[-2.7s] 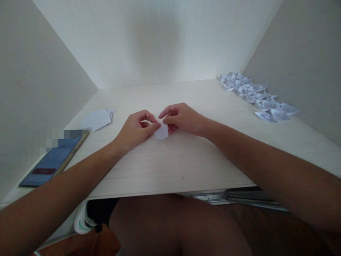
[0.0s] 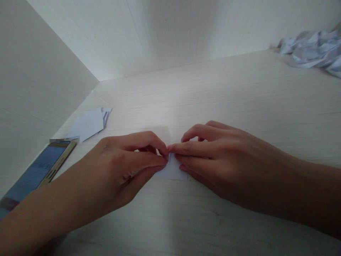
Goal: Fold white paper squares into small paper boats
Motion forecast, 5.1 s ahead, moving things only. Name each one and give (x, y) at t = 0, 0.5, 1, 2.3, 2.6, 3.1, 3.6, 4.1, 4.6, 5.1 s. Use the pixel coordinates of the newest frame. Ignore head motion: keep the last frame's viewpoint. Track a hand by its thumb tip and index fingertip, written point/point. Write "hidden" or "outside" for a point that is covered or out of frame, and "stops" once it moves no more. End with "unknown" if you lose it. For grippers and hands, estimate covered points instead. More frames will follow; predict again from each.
left hand: (163, 161)/(172, 172) (166, 163)/(170, 172) (159, 153)/(161, 153) (157, 156)/(163, 167) (155, 156)/(163, 169) (154, 157)/(163, 169) (154, 155)/(165, 168) (160, 169)/(168, 173) (189, 240)/(169, 160) outside/(171, 178)
right hand: (183, 161)/(180, 168) (184, 162)/(178, 168) (182, 160)/(179, 164) (184, 158)/(175, 162) (183, 159)/(175, 163) (186, 159)/(176, 165) (186, 160)/(176, 165) (186, 158)/(174, 159) (181, 169)/(173, 156) (179, 173)/(170, 152)

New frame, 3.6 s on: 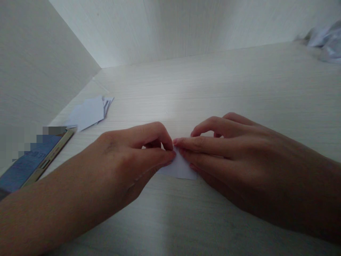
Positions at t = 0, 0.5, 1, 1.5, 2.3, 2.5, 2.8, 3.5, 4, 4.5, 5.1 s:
white folded paper square: (178, 165) (184, 166) (183, 164) (185, 165) (196, 189) (192, 194) (197, 193) (195, 198) (187, 198) (187, 200) (191, 200)
left hand: (160, 151)/(171, 166) (166, 167)/(175, 173) (198, 253)/(177, 158) outside/(180, 180) outside/(196, 204) (188, 240)/(190, 195) (190, 214)/(193, 190) (196, 217)/(197, 196) (191, 216)/(193, 189) (188, 218)/(193, 191) (189, 221)/(195, 197)
right hand: (197, 160)/(184, 164) (199, 157)/(183, 157) (191, 170)/(181, 154) (189, 174)/(178, 149) (190, 168)/(184, 149) (190, 169)/(183, 154) (191, 168)/(186, 152) (198, 168)/(186, 162) (208, 199)/(186, 213) (195, 200)/(188, 206) (196, 196)/(193, 205)

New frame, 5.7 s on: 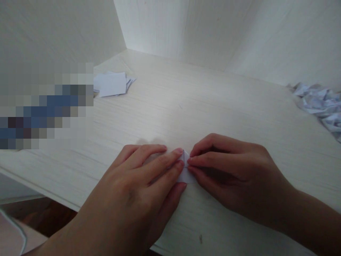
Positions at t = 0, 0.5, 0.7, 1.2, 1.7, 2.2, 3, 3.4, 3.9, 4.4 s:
white folded paper square: (185, 166) (184, 165) (183, 165) (184, 164) (185, 167) (189, 167) (189, 172) (186, 161) (218, 140) (202, 159)
left hand: (182, 175)/(188, 162) (180, 179)/(189, 163) (182, 182)/(189, 164) (174, 189)/(184, 176) (169, 192)/(187, 172) (174, 191)/(187, 167) (181, 165)/(183, 162) (208, 146)/(201, 136) (230, 163)/(204, 145) (204, 207)/(195, 156)
right hand: (194, 164)/(189, 173) (193, 164)/(186, 170) (193, 164)/(186, 171) (194, 175)/(196, 186) (196, 174)/(191, 179) (204, 180)/(188, 160) (191, 193)/(191, 156) (196, 190)/(191, 155) (231, 164)/(242, 140) (201, 161)/(202, 136)

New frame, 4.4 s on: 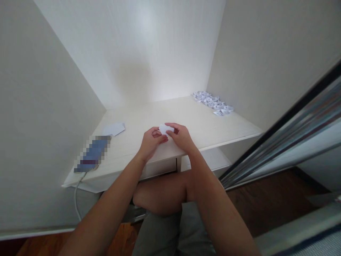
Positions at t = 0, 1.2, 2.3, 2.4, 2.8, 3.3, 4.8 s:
left hand: (169, 136)/(164, 130) (169, 135)/(166, 133) (170, 132)/(167, 134) (169, 132)/(167, 135) (167, 132)/(163, 136) (164, 132)/(156, 132) (168, 133)/(166, 134)
right hand: (167, 132)/(163, 125) (168, 133)/(164, 131) (168, 134)/(169, 127) (169, 134)/(170, 127) (169, 132)/(177, 131) (171, 131)/(172, 131) (168, 134)/(168, 136)

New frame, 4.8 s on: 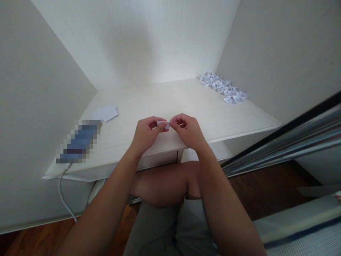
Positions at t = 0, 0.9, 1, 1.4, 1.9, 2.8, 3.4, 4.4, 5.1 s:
white folded paper square: (165, 124) (167, 126) (167, 126) (168, 129) (171, 124) (171, 121) (164, 119) (168, 119) (168, 120)
left hand: (170, 122)/(166, 123) (168, 123)/(164, 125) (169, 124)/(165, 126) (170, 123)/(166, 127) (170, 124)/(166, 122) (170, 125)/(167, 119) (170, 123)/(160, 112) (165, 120)/(164, 122) (165, 122)/(164, 123)

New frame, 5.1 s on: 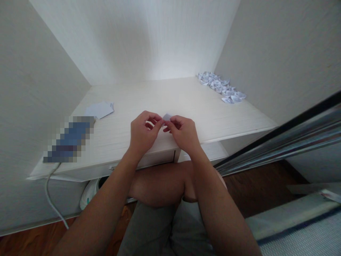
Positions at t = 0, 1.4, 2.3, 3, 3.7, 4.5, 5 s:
left hand: (163, 120)/(161, 121) (161, 120)/(160, 122) (164, 116)/(157, 113) (165, 118)/(160, 109) (164, 118)/(158, 113) (169, 123)/(163, 117) (168, 123)/(164, 117)
right hand: (164, 121)/(165, 127) (163, 122)/(162, 125) (162, 125)/(159, 123) (164, 126)/(162, 121) (162, 127)/(159, 117) (165, 120)/(164, 120) (166, 120)/(164, 119)

